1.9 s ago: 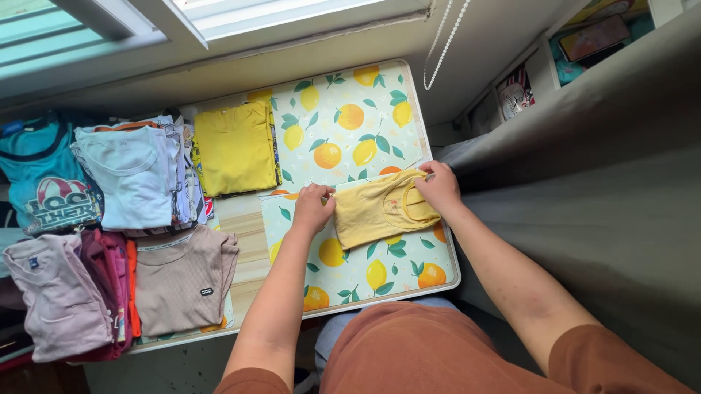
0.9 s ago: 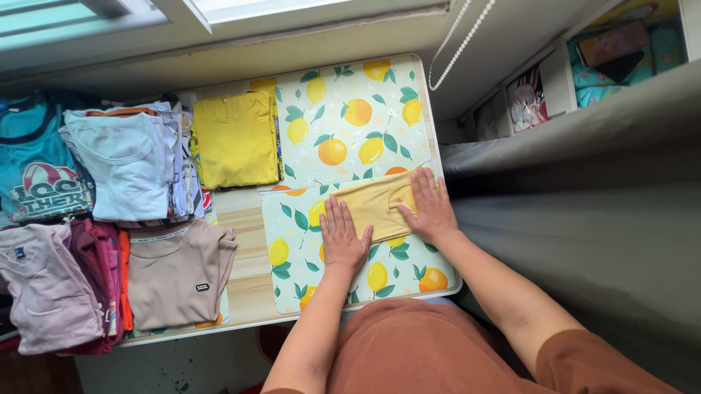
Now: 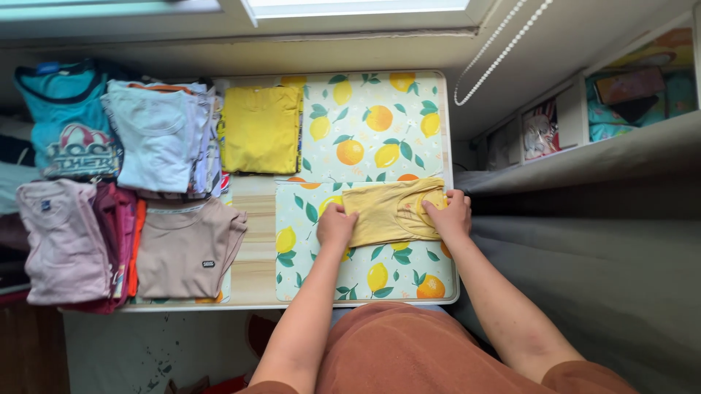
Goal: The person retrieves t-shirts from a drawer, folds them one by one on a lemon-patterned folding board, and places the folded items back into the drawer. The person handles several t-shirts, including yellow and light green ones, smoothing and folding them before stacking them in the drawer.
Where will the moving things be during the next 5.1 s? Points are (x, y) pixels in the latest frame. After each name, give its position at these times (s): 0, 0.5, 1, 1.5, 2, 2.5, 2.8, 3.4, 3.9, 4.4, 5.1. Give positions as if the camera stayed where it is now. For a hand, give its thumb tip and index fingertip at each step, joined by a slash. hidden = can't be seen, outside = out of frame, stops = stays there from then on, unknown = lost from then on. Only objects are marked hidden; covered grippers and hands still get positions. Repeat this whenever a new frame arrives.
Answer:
pale yellow tank top: (392, 212) (393, 220) (328, 283) outside outside outside outside outside outside outside outside
left hand: (357, 214)/(343, 212) (369, 225)/(361, 224) (312, 278)/(311, 269) outside outside outside outside outside outside outside outside
right hand: (422, 204)/(448, 192) (420, 212)/(434, 201) (364, 247)/(373, 226) outside/(275, 377) outside outside outside outside outside outside outside

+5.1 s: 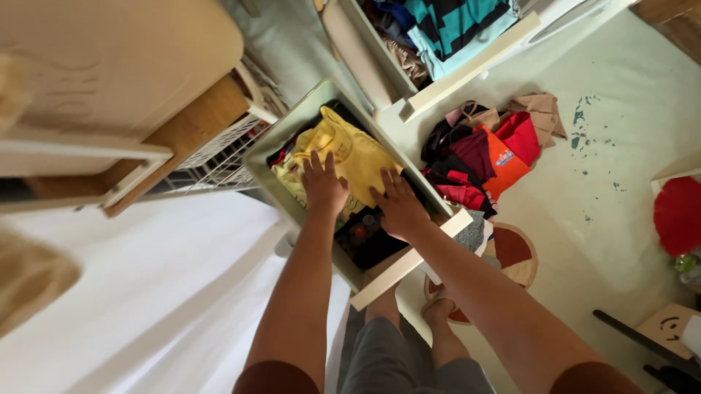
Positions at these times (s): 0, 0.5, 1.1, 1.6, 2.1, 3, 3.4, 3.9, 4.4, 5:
pale yellow tank top: (353, 156) (354, 156) (342, 167) stops
left hand: (343, 181)/(331, 151) (327, 154)/(342, 130) (386, 242)/(386, 219) (505, 377)/(511, 363) outside outside outside outside outside outside
right hand: (384, 220)/(372, 186) (382, 225)/(364, 181) (471, 351)/(471, 331) outside outside outside outside outside outside outside

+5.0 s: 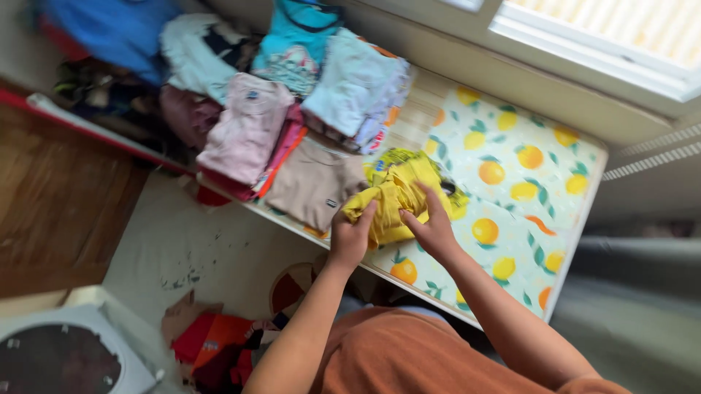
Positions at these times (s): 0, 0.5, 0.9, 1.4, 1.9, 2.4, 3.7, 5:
bright yellow hooded t-shirt: (389, 206) (312, 243) (285, 251) (258, 290) (282, 295) (229, 365) (253, 344) (255, 339)
left hand: (370, 204)/(373, 199) (225, 269)/(238, 266) (165, 342)/(183, 322) (110, 381)/(123, 371) outside/(137, 385) outside outside outside
right hand: (403, 212)/(413, 191) (318, 229)/(327, 228) (253, 236)/(238, 246) (257, 280)/(249, 269) (284, 306)/(282, 278) outside/(186, 381) (239, 295)/(237, 297) (238, 299)/(236, 297)

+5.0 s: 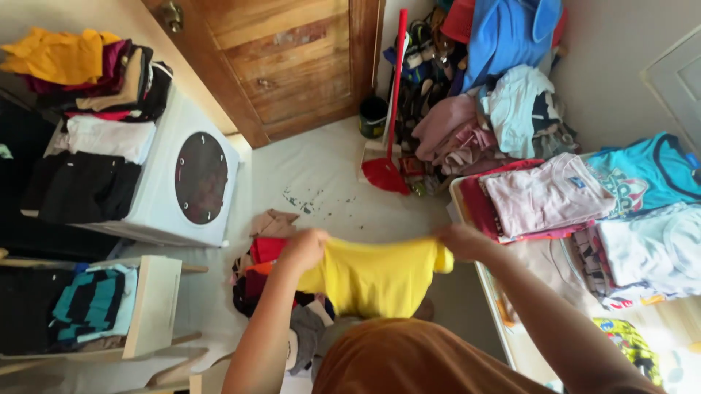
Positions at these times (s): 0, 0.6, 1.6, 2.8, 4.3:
bright yellow hooded t-shirt: (376, 274) (376, 272) (381, 153) (465, 238) outside
left hand: (320, 249)/(328, 240) (315, 243)/(323, 236) (325, 233)/(332, 226) (429, 204)/(434, 203) (629, 323)/(616, 326)
right hand: (444, 242)/(438, 239) (439, 245)/(429, 237) (441, 243)/(432, 239) (535, 278)/(532, 268) outside

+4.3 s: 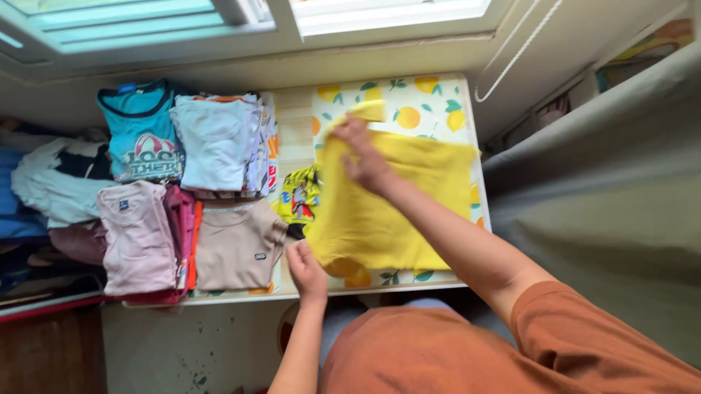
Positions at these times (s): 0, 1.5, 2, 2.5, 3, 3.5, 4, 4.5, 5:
bright yellow hooded t-shirt: (394, 208) (399, 174) (394, 173) (388, 173) (397, 186) (400, 200) (400, 189) (405, 142) (415, 127)
left hand: (308, 243)/(313, 247) (333, 197)/(328, 198) (273, 201)/(270, 207) (325, 228)/(326, 233) (334, 261)/(329, 260) (328, 150)/(321, 145) (322, 124)/(316, 123) (317, 120)/(311, 115) (292, 143)/(284, 147)
right hand: (348, 158)/(342, 137) (459, 221)/(460, 205) (465, 216)/(465, 203) (471, 216)/(469, 208) (468, 215)/(470, 214) (456, 146)/(456, 126) (465, 117)/(465, 120) (462, 126)/(468, 105) (466, 179)/(465, 159)

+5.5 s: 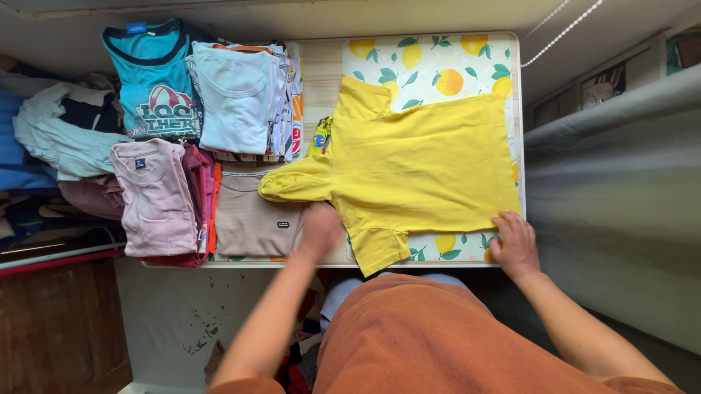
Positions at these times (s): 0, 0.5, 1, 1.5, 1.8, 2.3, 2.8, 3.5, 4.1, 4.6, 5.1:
bright yellow hooded t-shirt: (416, 166) (416, 174) (409, 194) (400, 211) (402, 227) (407, 226) (403, 227) (386, 223) (410, 214) (416, 215) (397, 210)
left hand: (336, 221)/(338, 220) (357, 264)/(359, 258) (335, 212)/(334, 216) (321, 251)/(318, 246) (319, 266)/(314, 260) (338, 220)/(332, 221) (327, 256)/(315, 247) (334, 272)/(314, 245) (339, 215)/(328, 200) (336, 255)/(339, 248) (324, 271)/(331, 256)
right hand: (497, 238)/(497, 219) (504, 240)/(500, 232) (489, 211)/(490, 211) (487, 240)/(489, 235) (483, 254)/(487, 247) (489, 256)/(490, 250) (459, 264)/(471, 247) (425, 274)/(437, 243) (383, 227)/(389, 214) (386, 264)/(385, 251) (437, 263)/(444, 239)

